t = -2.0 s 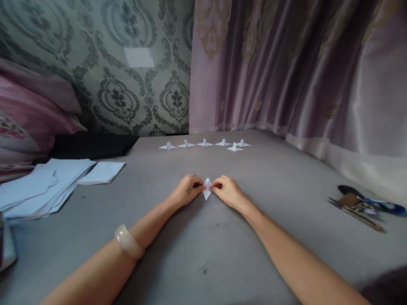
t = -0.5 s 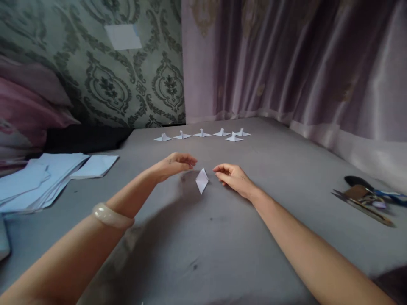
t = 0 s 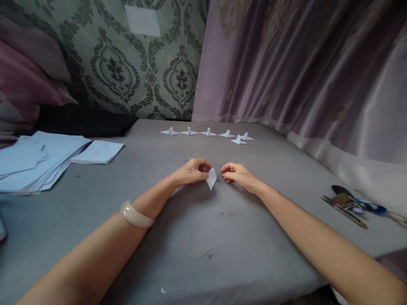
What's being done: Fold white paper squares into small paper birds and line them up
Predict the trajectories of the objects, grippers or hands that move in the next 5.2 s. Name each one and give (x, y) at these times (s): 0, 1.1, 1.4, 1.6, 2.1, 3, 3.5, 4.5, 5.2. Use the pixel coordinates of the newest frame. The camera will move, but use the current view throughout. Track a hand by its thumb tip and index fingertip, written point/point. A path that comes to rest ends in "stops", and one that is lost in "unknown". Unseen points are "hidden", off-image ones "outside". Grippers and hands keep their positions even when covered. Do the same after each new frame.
left hand: (207, 176)/(213, 171) (215, 172)/(214, 174) (215, 173)/(217, 175) (216, 173)/(218, 175) (216, 171)/(217, 174) (215, 170)/(215, 172) (214, 171)/(214, 173) (202, 167)/(206, 159) (205, 172)/(204, 164)
right hand: (223, 176)/(221, 173) (219, 170)/(216, 173) (217, 166)/(217, 174) (218, 167)/(218, 175) (217, 169)/(217, 173) (216, 171)/(216, 173) (216, 171)/(218, 174) (218, 172)/(217, 174) (220, 176)/(217, 172)

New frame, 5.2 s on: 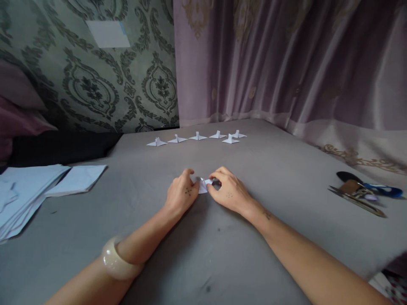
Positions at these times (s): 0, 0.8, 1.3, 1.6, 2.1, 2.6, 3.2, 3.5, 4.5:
left hand: (196, 182)/(195, 173) (202, 184)/(205, 178) (203, 181)/(203, 185) (203, 181)/(204, 185) (201, 181)/(204, 185) (204, 181)/(207, 184) (205, 181)/(207, 183) (206, 181)/(208, 183) (199, 176)/(202, 179)
right hand: (212, 184)/(209, 180) (210, 181)/(205, 182) (211, 182)/(207, 183) (211, 182)/(206, 184) (204, 176)/(205, 184) (208, 179)/(207, 186) (208, 181)/(210, 184) (209, 181)/(212, 182) (213, 176)/(216, 179)

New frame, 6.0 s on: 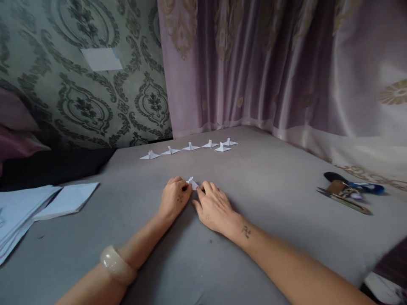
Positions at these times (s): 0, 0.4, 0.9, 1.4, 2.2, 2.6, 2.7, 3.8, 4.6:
small white folded paper bird: (192, 184) (195, 185) (197, 186) (203, 151) (210, 151) (209, 151) (207, 152) (203, 152) (202, 151)
left hand: (190, 185)/(190, 191) (194, 188)/(191, 193) (193, 184)/(190, 191) (199, 149)/(197, 153) (206, 152)/(204, 153) (208, 152)/(204, 153) (194, 154)/(191, 157) (158, 175)/(159, 176) (159, 173)/(161, 175)
right hand: (195, 201)/(198, 192) (201, 199)/(200, 192) (204, 197)/(203, 191) (225, 174)/(223, 174) (225, 177)/(222, 174) (225, 176)/(222, 174) (225, 177)/(222, 174) (204, 151)/(207, 150) unknown

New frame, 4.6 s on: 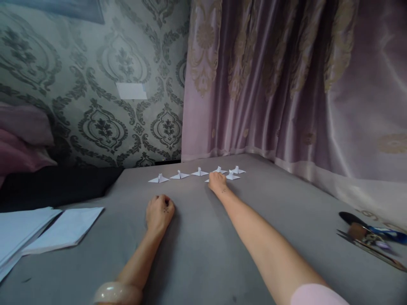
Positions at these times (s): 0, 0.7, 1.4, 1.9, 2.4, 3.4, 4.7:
white paper square: hidden hidden hidden hidden (71, 224) (78, 220) (208, 225)
left hand: (169, 201)/(169, 203) (169, 201)/(169, 202) (170, 201)/(171, 202) (148, 233)/(153, 230) (71, 222)/(66, 215) (73, 221)/(67, 216) (207, 231)/(210, 223)

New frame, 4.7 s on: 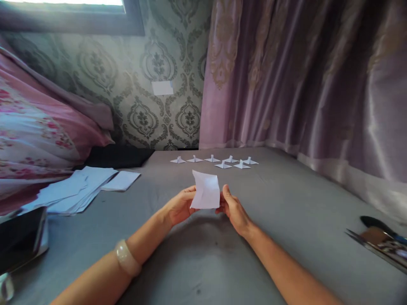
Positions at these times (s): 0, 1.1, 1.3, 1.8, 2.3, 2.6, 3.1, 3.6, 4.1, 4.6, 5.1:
white paper square: (206, 191) (204, 206) (202, 209) (210, 200) (210, 202) (210, 203) (210, 200) (211, 202) (210, 196) (208, 198) (211, 194)
left hand: (204, 194)/(209, 191) (203, 201)/(205, 203) (202, 199)/(201, 196) (195, 218)/(209, 206) (202, 200)/(197, 211) (201, 202)/(194, 208) (205, 212)/(214, 211) (209, 209)/(209, 213) (205, 191)/(206, 197) (206, 195)/(206, 198) (207, 195)/(207, 194)
right hand: (224, 186)/(209, 201) (217, 202)/(210, 193) (219, 205)/(207, 206) (223, 207)/(218, 209) (220, 202)/(224, 214) (221, 204)/(226, 213) (220, 211)/(210, 209) (226, 210)/(223, 208) (216, 194)/(213, 198) (219, 202)/(210, 194) (214, 199)/(213, 200)

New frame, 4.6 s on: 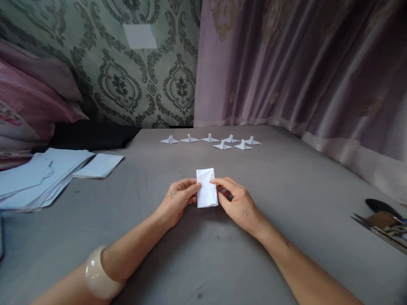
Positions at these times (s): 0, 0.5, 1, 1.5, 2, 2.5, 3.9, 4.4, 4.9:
white paper square: (207, 187) (211, 182) (212, 187) (217, 190) (211, 198) (209, 194) (210, 187) (211, 186) (208, 188)
left hand: (205, 184)/(204, 186) (206, 185)/(206, 182) (209, 185)/(212, 184) (211, 189)/(213, 193) (207, 184)/(205, 198) (205, 185)/(203, 196) (205, 184)/(212, 184) (211, 191)/(208, 191) (204, 189)/(203, 192)
right hand: (220, 192)/(210, 182) (214, 188)/(212, 189) (215, 188)/(219, 195) (212, 189)/(213, 185) (216, 185)/(216, 201) (205, 198)/(201, 195) (216, 187)/(215, 189) (214, 190)/(211, 192) (213, 188)/(210, 192)

